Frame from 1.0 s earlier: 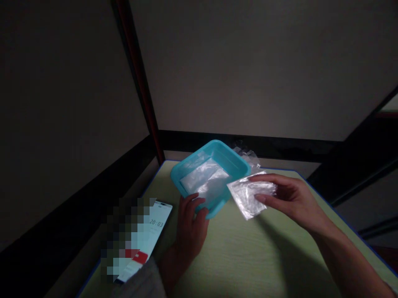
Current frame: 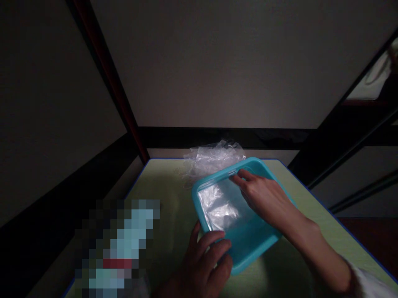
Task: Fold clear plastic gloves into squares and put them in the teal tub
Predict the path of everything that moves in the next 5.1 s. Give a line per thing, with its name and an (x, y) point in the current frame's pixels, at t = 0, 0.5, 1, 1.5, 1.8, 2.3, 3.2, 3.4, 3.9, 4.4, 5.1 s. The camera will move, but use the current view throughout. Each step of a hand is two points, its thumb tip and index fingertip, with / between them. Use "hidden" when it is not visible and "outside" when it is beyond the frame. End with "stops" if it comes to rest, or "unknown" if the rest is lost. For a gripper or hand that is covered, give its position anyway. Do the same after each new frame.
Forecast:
teal plastic tub: (241, 213) (244, 216) (244, 216) (244, 216) (243, 216) (242, 214) (241, 213) (239, 212) (236, 210) (227, 197) (175, 164)
folded clear plastic glove square: (225, 201) (223, 205) (225, 203) (223, 203) (223, 203) (222, 204) (220, 203) (219, 203) (218, 201) (214, 195) (172, 170)
left hand: (223, 260)/(229, 262) (226, 263)/(231, 264) (225, 264)/(230, 264) (222, 262)/(229, 264) (222, 260)/(228, 263) (222, 259)/(228, 262) (222, 256)/(229, 261) (221, 255)/(227, 259) (219, 252)/(226, 257) (213, 241)/(219, 245) (178, 198)/(181, 201)
right hand: (246, 185)/(234, 184) (239, 191)/(230, 191) (234, 209)/(216, 191) (242, 211)/(230, 206) (242, 211)/(227, 200) (240, 210)/(225, 195) (237, 215)/(224, 198) (239, 211)/(224, 195) (237, 211)/(229, 208) (224, 236)/(223, 229) (205, 226)/(191, 218)

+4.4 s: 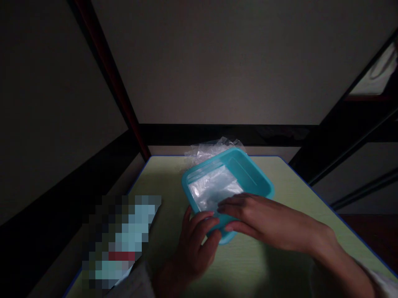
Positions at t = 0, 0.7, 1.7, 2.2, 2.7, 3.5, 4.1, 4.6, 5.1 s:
teal plastic tub: (228, 192) (176, 160) (165, 165) (164, 169) stops
folded clear plastic glove square: (215, 190) (174, 166) (167, 170) stops
left hand: (214, 233)/(219, 238) (180, 193)/(182, 195) (176, 183)/(173, 179) (192, 198)/(199, 197) (200, 202)/(208, 205) (203, 204)/(209, 207) (201, 198)/(206, 195) (210, 205)/(217, 198) (213, 210)/(216, 198)
right hand: (224, 228)/(223, 223) (206, 219)/(192, 212) (209, 190)/(207, 176) (204, 181)/(205, 169) (202, 179)/(201, 167) (203, 181)/(199, 168) (214, 183)/(204, 173) (215, 187)/(202, 178) (217, 186)/(203, 173)

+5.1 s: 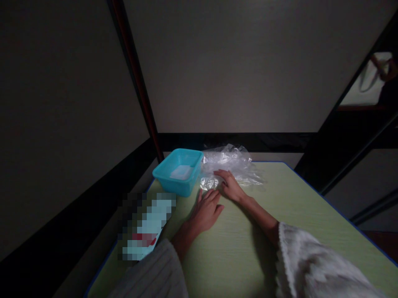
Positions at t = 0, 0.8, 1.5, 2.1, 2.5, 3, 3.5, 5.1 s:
clear plastic glove: hidden hidden (227, 197) (229, 245) (233, 241) (244, 245) (242, 247) (245, 250)
left hand: (222, 206)/(225, 196) (218, 202)/(217, 193) (232, 226)/(225, 226) (223, 209)/(216, 211) (217, 207)/(211, 219) (227, 232)/(223, 230) (225, 227)/(229, 222) unknown
right hand: (225, 186)/(212, 175) (226, 187)/(212, 179) (222, 173)/(218, 172) (229, 187)/(223, 184) (242, 230)/(232, 208) (248, 226)/(237, 220) (247, 236)/(235, 217) (248, 238)/(250, 233)

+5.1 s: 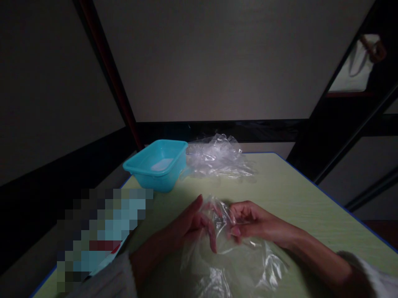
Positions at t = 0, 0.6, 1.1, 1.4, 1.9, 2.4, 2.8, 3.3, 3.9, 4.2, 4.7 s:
clear plastic glove: (229, 252) (232, 251) (232, 252) (228, 252) (228, 248) (226, 239) (225, 238) (225, 247) (225, 256) (227, 257) (229, 251)
right hand: (232, 237)/(236, 230) (229, 225)/(234, 229) (234, 235)/(242, 223) (239, 238)/(245, 222) (241, 220)/(243, 209) (244, 199)/(248, 186) (249, 189)/(255, 181) (245, 200)/(241, 190) (226, 223)/(217, 207) (237, 218)/(228, 200) (252, 201)/(246, 182)

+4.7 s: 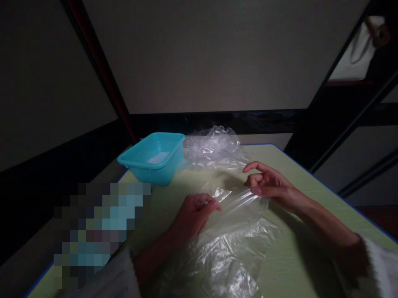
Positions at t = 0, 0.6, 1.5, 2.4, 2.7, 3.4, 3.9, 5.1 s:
clear plastic glove: (229, 240) (226, 248) (227, 215) (241, 205) (235, 205) (236, 224) (236, 223) (233, 241)
left hand: (220, 201)/(218, 213) (230, 213)/(224, 225) (173, 174)/(185, 173) (211, 219)/(210, 204) (204, 215)/(209, 209) (192, 192)/(191, 195) (195, 205)/(193, 206) (204, 204)/(209, 195)
right hand: (251, 191)/(245, 173) (238, 223)/(225, 198) (248, 188)/(239, 162) (257, 183)/(251, 163) (236, 212)/(233, 214) (234, 261)/(212, 220) (239, 272)/(213, 215) (221, 237)/(209, 213)

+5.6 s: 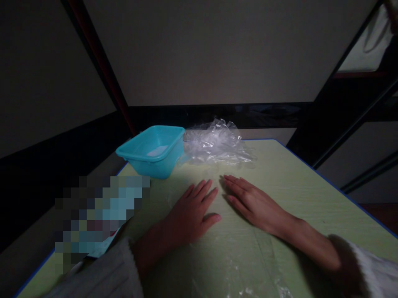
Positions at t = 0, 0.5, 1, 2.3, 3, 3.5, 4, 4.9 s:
left hand: (217, 217)/(218, 191) outside/(266, 252) outside/(269, 255) (217, 214)/(225, 193) (207, 182)/(211, 167) (208, 203)/(206, 180) (256, 281)/(267, 252) outside
right hand: (228, 198)/(221, 181) (225, 226)/(207, 205) (226, 203)/(215, 181) outside/(187, 262) (226, 262)/(195, 238) (224, 201)/(216, 183) (226, 199)/(214, 183) (226, 198)/(215, 182)

